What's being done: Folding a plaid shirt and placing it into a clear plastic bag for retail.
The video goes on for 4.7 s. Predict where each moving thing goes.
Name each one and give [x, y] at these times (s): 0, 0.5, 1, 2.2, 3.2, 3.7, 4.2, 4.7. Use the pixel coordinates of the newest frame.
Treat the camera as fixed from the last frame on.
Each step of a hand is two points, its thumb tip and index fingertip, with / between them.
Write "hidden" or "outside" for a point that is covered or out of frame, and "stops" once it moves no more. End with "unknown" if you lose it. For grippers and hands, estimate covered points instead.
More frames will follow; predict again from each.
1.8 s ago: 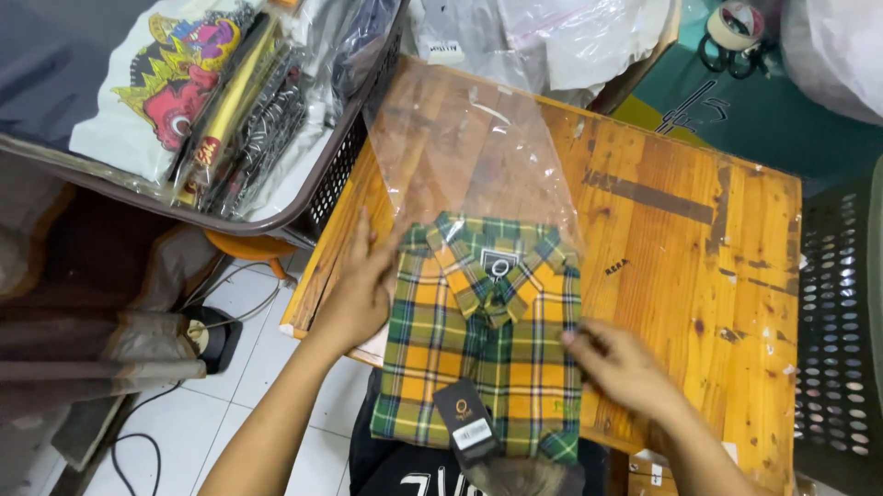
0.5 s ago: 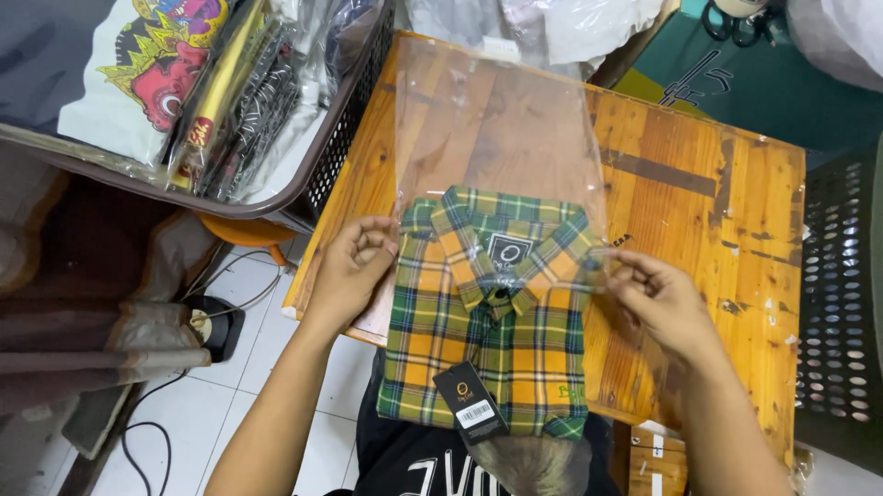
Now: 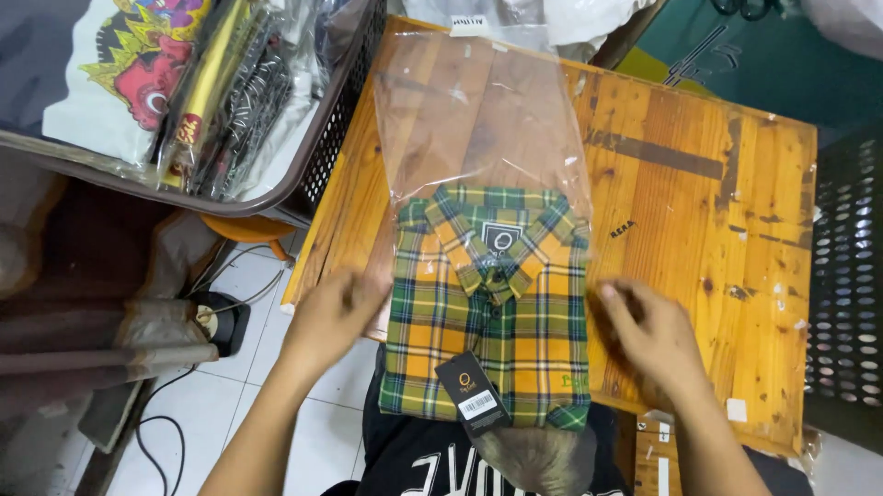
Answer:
green and orange plaid shirt: [488, 309] [503, 310] [517, 309] [529, 273] [516, 274] [523, 277] [533, 333] [569, 322]
clear plastic bag: [483, 145] [483, 145] [483, 145] [486, 136] [466, 138] [457, 145] [449, 188] [453, 185]
left hand: [386, 286]/[372, 294] [433, 404]/[450, 393] [480, 484]/[533, 418] [439, 237]/[418, 197] [410, 250]/[398, 225] [419, 268]/[398, 232] [397, 259]/[439, 237] [465, 313]/[466, 282]
right hand: [600, 289]/[602, 286] [588, 382]/[589, 383] [506, 425]/[517, 346] [615, 384]/[588, 330] [572, 363]/[578, 334] [586, 375]/[597, 347] [627, 453]/[616, 395] [655, 415]/[666, 383]

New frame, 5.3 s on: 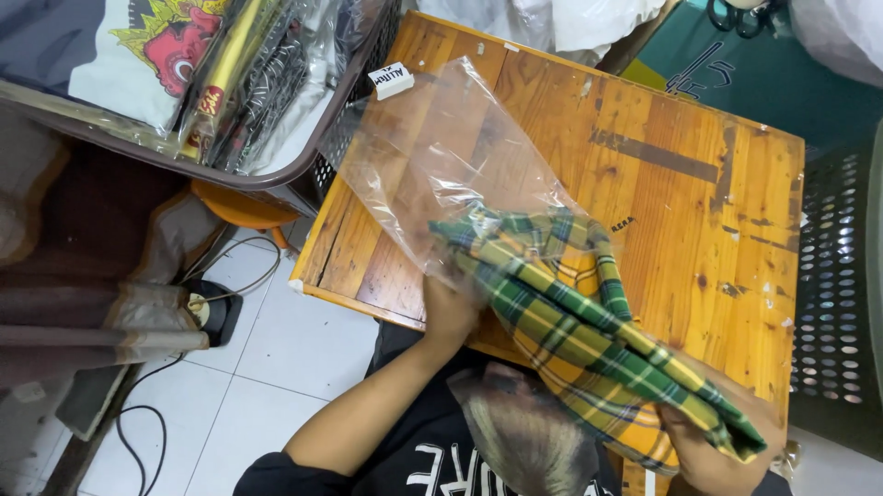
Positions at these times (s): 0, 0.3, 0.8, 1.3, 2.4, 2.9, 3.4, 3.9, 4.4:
green and orange plaid shirt: [577, 317] [563, 319] [545, 306] [523, 317] [537, 329] [586, 323] [581, 336] [585, 337] [588, 337]
left hand: [468, 263]/[475, 267] [469, 265]/[476, 267] [428, 245]/[432, 245] [425, 248]/[429, 247] [491, 264]/[498, 259] [492, 253]/[507, 254] [525, 295]/[523, 267] [513, 285]/[515, 244] [506, 315]/[503, 281]
right hand: [663, 396]/[668, 357] [634, 409]/[647, 377] [616, 418]/[623, 373] [641, 426]/[603, 399] [626, 413]/[637, 323] [704, 423]/[691, 261] [605, 293]/[613, 273] [594, 439]/[564, 330] [616, 383]/[587, 336]

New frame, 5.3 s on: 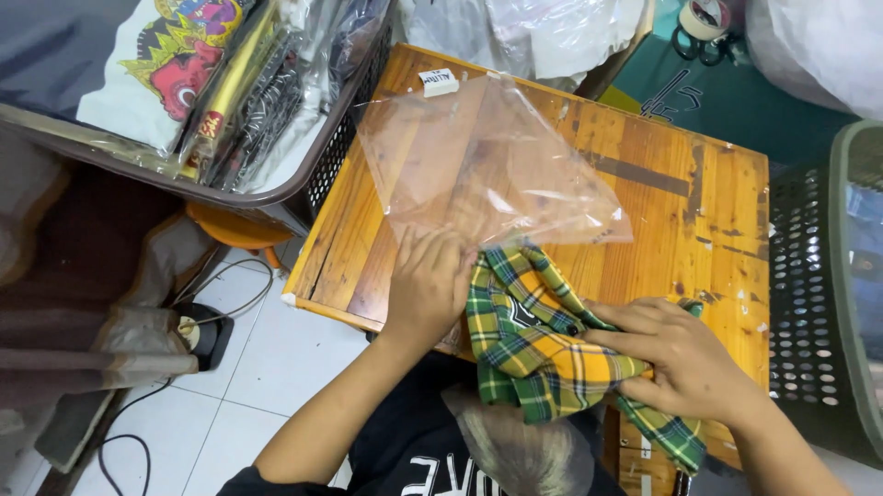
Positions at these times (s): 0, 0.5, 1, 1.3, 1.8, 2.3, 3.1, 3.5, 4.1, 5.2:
green and orange plaid shirt: [568, 338] [574, 314] [554, 278] [547, 272] [543, 286] [527, 263] [536, 265] [527, 249] [514, 200] [521, 237]
clear plastic bag: [480, 176] [506, 197] [491, 196] [483, 192] [497, 207] [512, 216] [521, 230] [514, 224] [510, 198] [525, 237]
left hand: [470, 256]/[464, 258] [485, 282]/[507, 259] [570, 319]/[577, 287] [537, 320]/[518, 269] [493, 270]/[511, 254] [492, 278]/[512, 263] [484, 269]/[505, 257] [478, 268]/[504, 263] [482, 276]/[505, 263] [488, 292]/[502, 276]
right hand: [613, 381]/[583, 334] [609, 355]/[602, 310] [558, 329]/[558, 289] [552, 320]/[552, 274] [553, 326]/[551, 286] [529, 308]/[536, 247] [554, 329]/[578, 302] [544, 331]/[533, 272] [512, 285]/[503, 222] [570, 316]/[569, 264]

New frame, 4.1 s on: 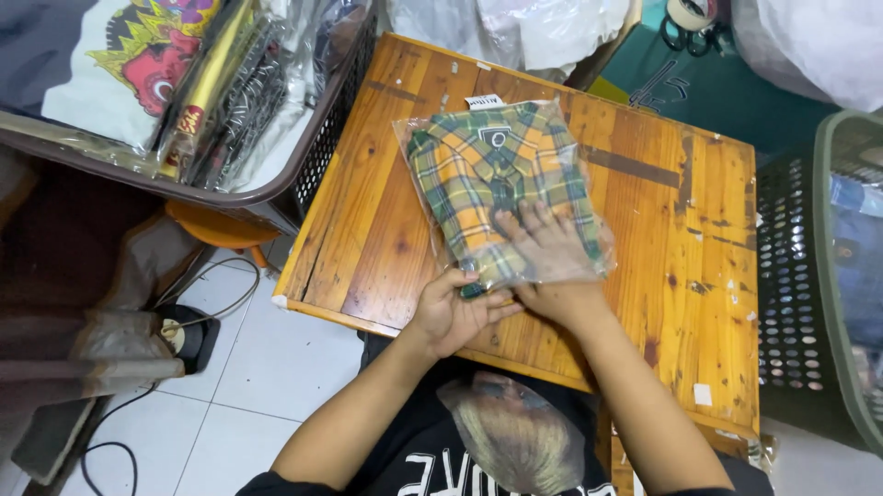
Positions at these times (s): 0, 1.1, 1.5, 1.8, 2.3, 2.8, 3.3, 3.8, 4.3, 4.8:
green and orange plaid shirt: [508, 196] [515, 232] [517, 227] [512, 220] [508, 214] [505, 217] [504, 217] [508, 213] [509, 209] [510, 205]
clear plastic bag: [504, 193] [519, 232] [517, 229] [512, 226] stops
left hand: [478, 273]/[501, 260] [484, 290]/[498, 273] [489, 283]/[495, 270] [472, 257]/[500, 250] [496, 325]/[485, 307] [479, 334]/[486, 330] [500, 326]/[506, 343] [494, 328]/[503, 352] [481, 334]/[491, 338] [480, 364]/[479, 363]
right hand: [506, 281]/[497, 218] [565, 311]/[564, 259] [540, 333]/[529, 258] [517, 317]/[503, 258] [501, 315]/[488, 243] [497, 317]/[489, 247] [502, 315]/[489, 248] [497, 314]/[485, 246] [515, 293]/[491, 242] [490, 287]/[501, 234]

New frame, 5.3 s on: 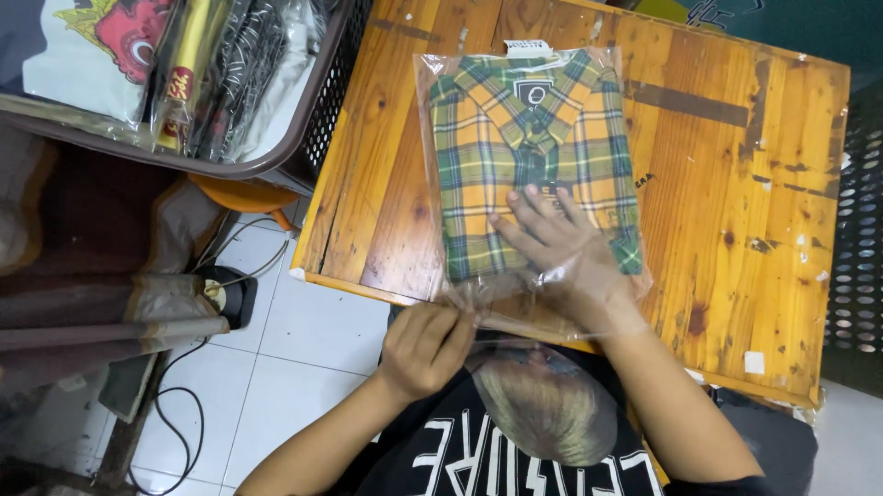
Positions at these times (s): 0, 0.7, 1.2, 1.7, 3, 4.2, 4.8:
green and orange plaid shirt: [533, 168] [517, 186] [521, 187] [539, 191] [532, 193] [539, 226] [534, 203]
clear plastic bag: [531, 190] [519, 205] [525, 209] [543, 218] [532, 222] [540, 252] [534, 226]
left hand: [475, 319]/[468, 316] [492, 369]/[489, 367] [497, 374]/[493, 373] [502, 380]/[503, 377] [521, 282]/[516, 214] [558, 286]/[544, 214] [444, 320]/[445, 325]
right hand: [522, 270]/[488, 220] [523, 299]/[557, 199] [569, 318]/[613, 258] [514, 353]/[521, 284] [610, 233]/[609, 181] [623, 236]/[608, 170] [667, 282]/[668, 279]

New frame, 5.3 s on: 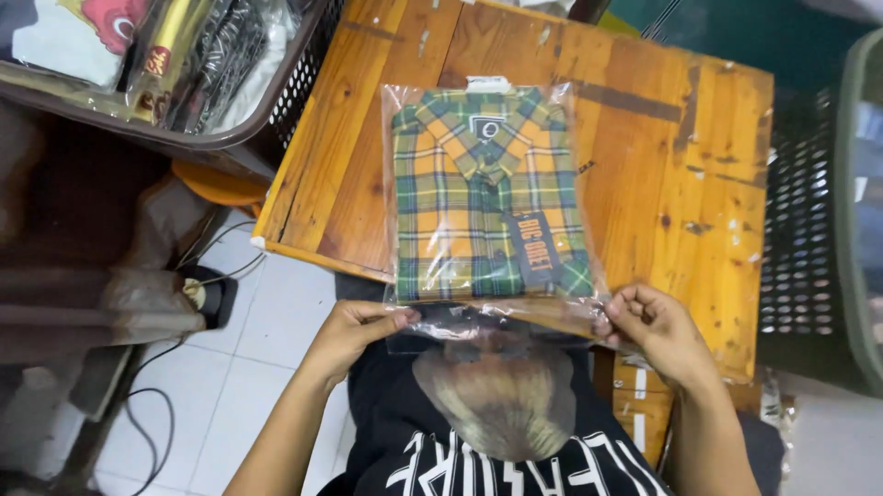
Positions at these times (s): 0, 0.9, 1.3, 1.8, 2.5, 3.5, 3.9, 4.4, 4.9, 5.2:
green and orange plaid shirt: [488, 196] [496, 198] [494, 215] [492, 217] [495, 173] [495, 173] [489, 174] [488, 174] [492, 175] [493, 180]
clear plastic bag: [488, 214] [496, 198] [492, 212] [490, 217] [495, 172] stops
left hand: [407, 317]/[411, 306] [381, 278]/[392, 280] [392, 315]/[400, 317] [389, 291]/[408, 301] [437, 228]/[421, 164] [476, 226]/[482, 164] [502, 210]/[486, 150] [499, 207]/[481, 149] [498, 207]/[482, 150] [493, 167]/[478, 129]
right hand: [606, 307]/[609, 300] [604, 298]/[611, 285] [595, 323]/[592, 318] [532, 336]/[568, 266] [633, 264]/[651, 191] [553, 221]/[584, 166] [510, 203]/[533, 147] [506, 196]/[529, 149] [506, 195]/[524, 151] [529, 154]/[542, 133]

